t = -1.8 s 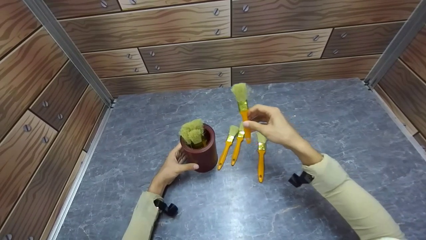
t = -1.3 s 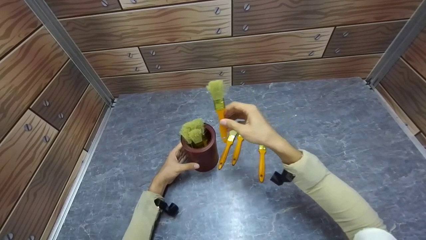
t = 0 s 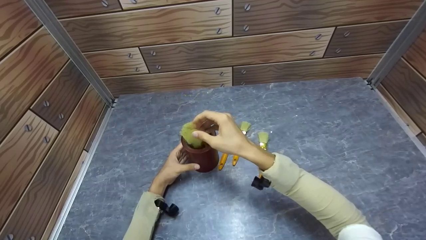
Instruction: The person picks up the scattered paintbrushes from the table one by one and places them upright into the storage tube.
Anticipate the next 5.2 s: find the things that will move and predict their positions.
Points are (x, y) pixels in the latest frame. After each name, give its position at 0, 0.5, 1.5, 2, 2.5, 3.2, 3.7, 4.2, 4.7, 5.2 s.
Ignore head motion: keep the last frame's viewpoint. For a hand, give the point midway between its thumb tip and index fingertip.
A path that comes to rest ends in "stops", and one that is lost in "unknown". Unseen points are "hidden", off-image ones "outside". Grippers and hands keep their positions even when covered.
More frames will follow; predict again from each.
orange-handled paintbrush: (263, 152) (263, 152) (263, 152) (263, 156) (262, 156) (258, 137) (239, 127) (214, 118) (204, 122) (202, 141)
right hand: (200, 133) (215, 131) (262, 160) (266, 162) (267, 161) (262, 146) (244, 137) (220, 129) (210, 130) (210, 132)

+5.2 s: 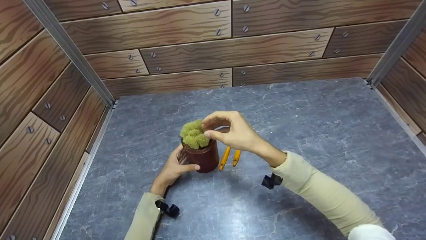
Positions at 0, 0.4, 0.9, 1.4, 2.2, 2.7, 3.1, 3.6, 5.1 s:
orange-handled paintbrush: (238, 152) (238, 152) (238, 152) (240, 144) (245, 143) (247, 120) (236, 112) (213, 107) hidden
right hand: (210, 133) (220, 131) (237, 144) (243, 151) (250, 148) (250, 132) (235, 124) (215, 118) (228, 139)

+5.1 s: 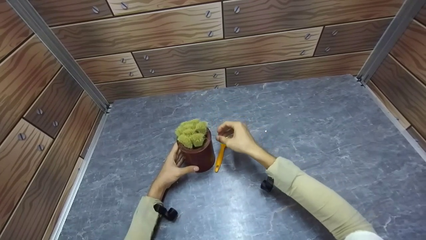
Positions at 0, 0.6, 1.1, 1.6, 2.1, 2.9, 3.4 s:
orange-handled paintbrush: (222, 149) (222, 149) (227, 150) (226, 145) (226, 126) (210, 112) (202, 112)
right hand: (223, 139) (228, 153) (233, 153) (235, 147) (231, 132) (216, 119) (208, 118)

